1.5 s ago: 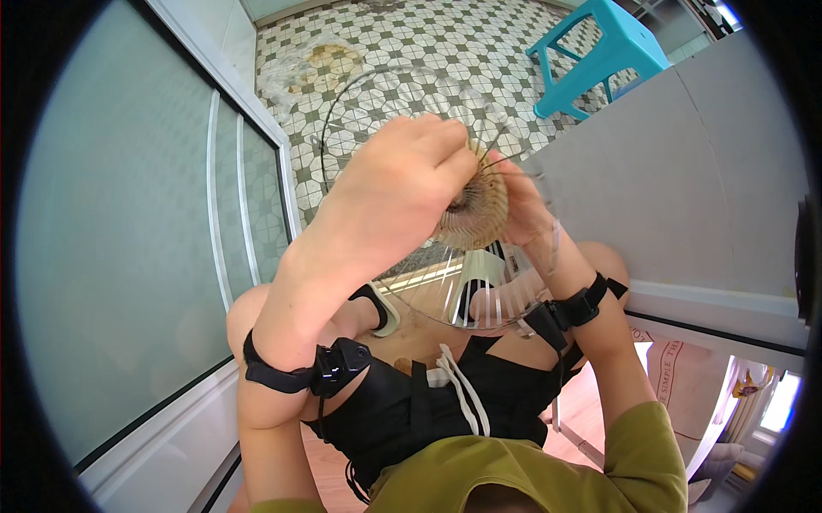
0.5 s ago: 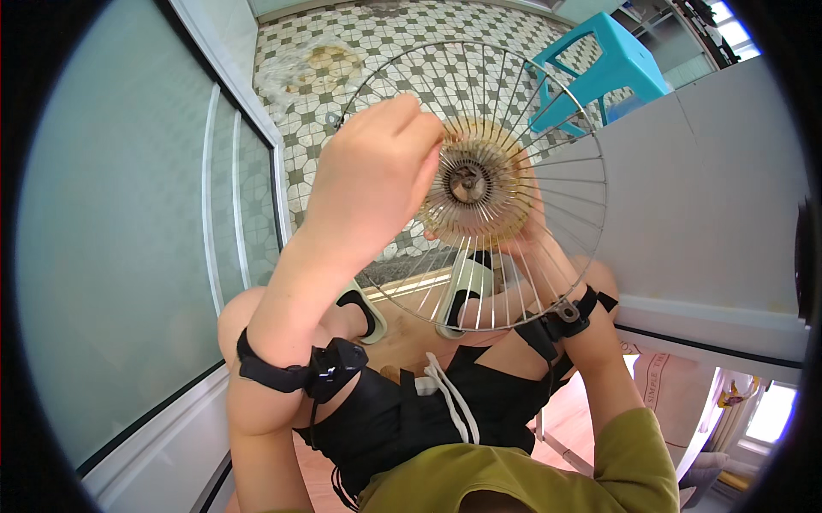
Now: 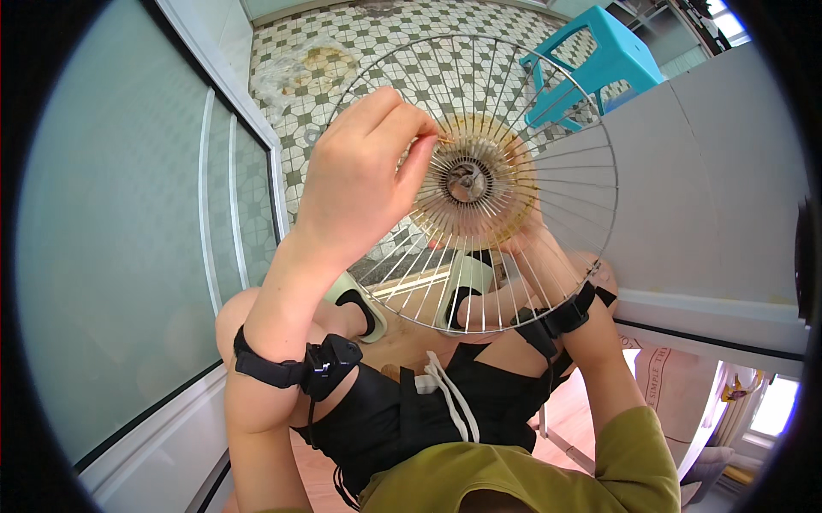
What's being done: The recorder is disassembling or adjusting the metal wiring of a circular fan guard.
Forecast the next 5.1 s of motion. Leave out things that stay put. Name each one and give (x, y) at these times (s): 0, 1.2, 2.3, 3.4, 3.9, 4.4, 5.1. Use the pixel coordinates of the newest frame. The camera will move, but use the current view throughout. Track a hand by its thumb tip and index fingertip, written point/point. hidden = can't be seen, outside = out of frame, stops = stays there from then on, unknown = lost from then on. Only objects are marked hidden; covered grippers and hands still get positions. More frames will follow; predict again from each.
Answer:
round wire fan guard: (467, 181) (440, 205) (444, 197) (454, 188) (474, 160) (487, 167) (466, 184)
left hand: (424, 137)/(427, 131) (413, 166)/(419, 159) (422, 167)/(423, 160) (435, 160)/(442, 151) (399, 133)/(397, 132) (421, 148)/(419, 145) (409, 162)/(413, 156)
right hand: (512, 141)/(448, 138) (478, 148)/(423, 155) (479, 144)/(421, 154) (499, 143)/(441, 145) (525, 135)/(463, 122) (528, 135)/(465, 127) (507, 142)/(449, 143)

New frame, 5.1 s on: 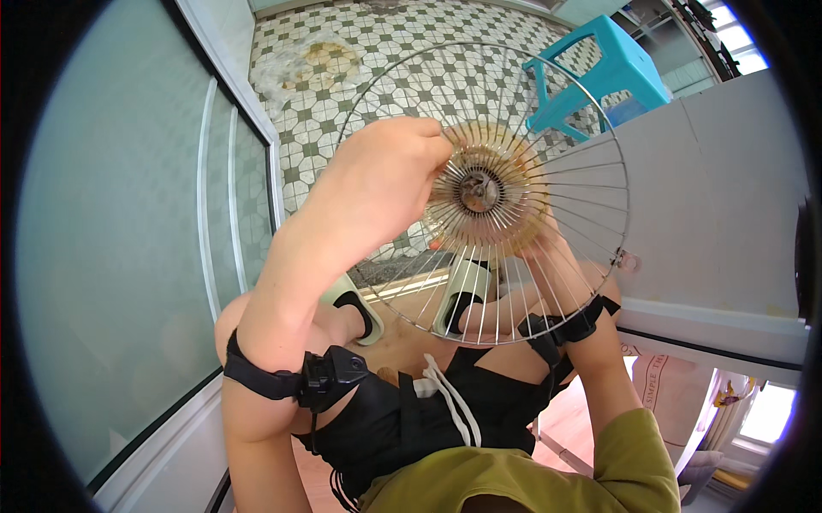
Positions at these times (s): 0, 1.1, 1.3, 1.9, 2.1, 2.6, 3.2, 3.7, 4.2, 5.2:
round wire fan guard: (480, 191) (498, 176) (496, 175) (483, 179) (488, 178) (486, 182) (488, 176) (485, 175) (478, 176) (488, 172)
left hand: (430, 167)/(435, 161) (467, 182)/(474, 179) (465, 182)/(472, 180) (456, 172)/(456, 164) (459, 172)/(469, 165) (460, 184)/(476, 172) (465, 182)/(477, 175) (459, 161)/(464, 154) (453, 173)/(460, 161) (457, 176)/(482, 153)
right hand: (523, 151)/(465, 148) (533, 159)/(485, 153) (532, 159)/(485, 150) (529, 150)/(480, 142) (536, 149)/(483, 142) (532, 148)/(483, 143) (531, 152)/(484, 146) (532, 144)/(482, 131) (527, 135)/(466, 134) (538, 139)/(488, 132)

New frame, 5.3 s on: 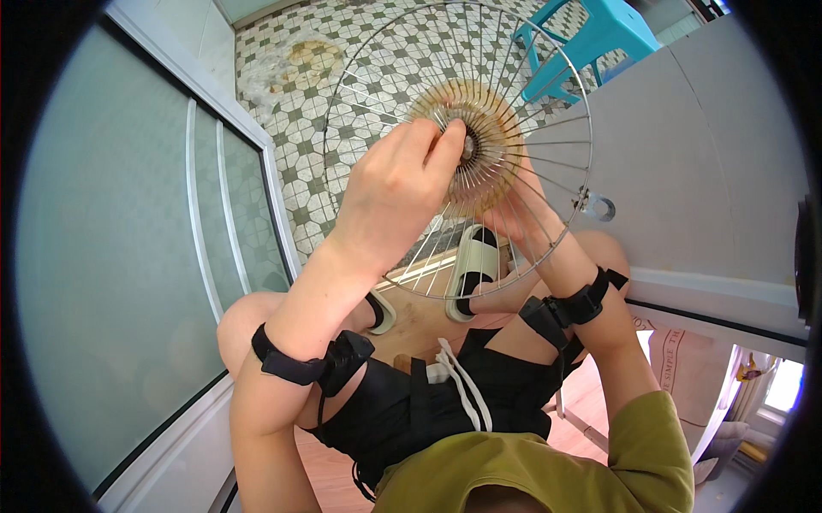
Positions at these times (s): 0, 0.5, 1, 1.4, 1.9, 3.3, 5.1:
greasy plastic film strip: hidden hidden hidden hidden hidden (441, 138) (422, 117)
left hand: (427, 158)/(452, 126) (436, 167)/(447, 144) (393, 117)/(408, 99) (383, 152)/(397, 132) (422, 158)/(434, 137) (404, 133)/(416, 114) (370, 107)/(378, 83)
right hand: (511, 107)/(452, 104) (513, 115)/(456, 108) (500, 110)/(443, 101) (503, 108)/(448, 101) (498, 114)/(440, 112) (494, 116)/(438, 110) (491, 118)/(434, 114)

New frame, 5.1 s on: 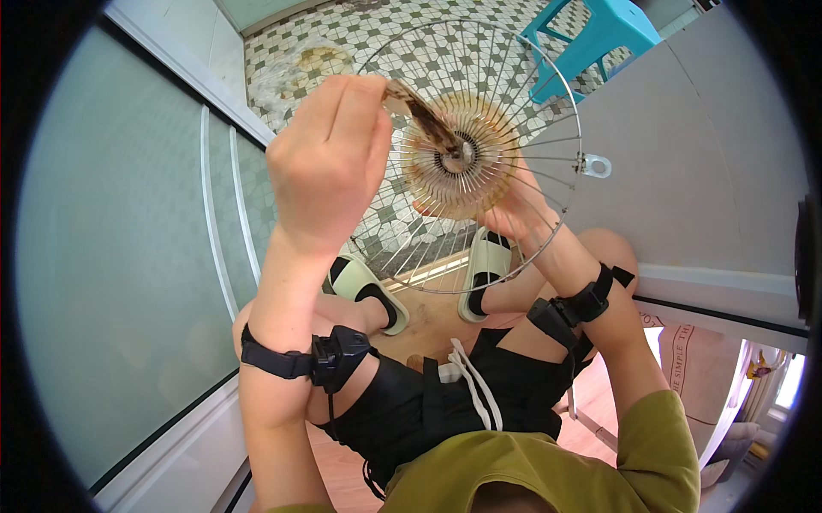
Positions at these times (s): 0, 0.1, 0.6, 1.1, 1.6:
round wire fan guard: (457, 154) (457, 152) (499, 133) (522, 133) (509, 118)
greasy plastic film strip: (425, 117) (429, 118) (510, 158) (533, 165) (468, 135)
left hand: (376, 109)/(382, 87) (382, 114)/(392, 93) (499, 223)/(512, 210) (518, 240)/(538, 229) (366, 167)/(375, 149)
right hand: (494, 117)/(438, 115) (492, 115)/(439, 115) (553, 93)/(477, 79) (600, 104)/(486, 70) (581, 103)/(502, 75)

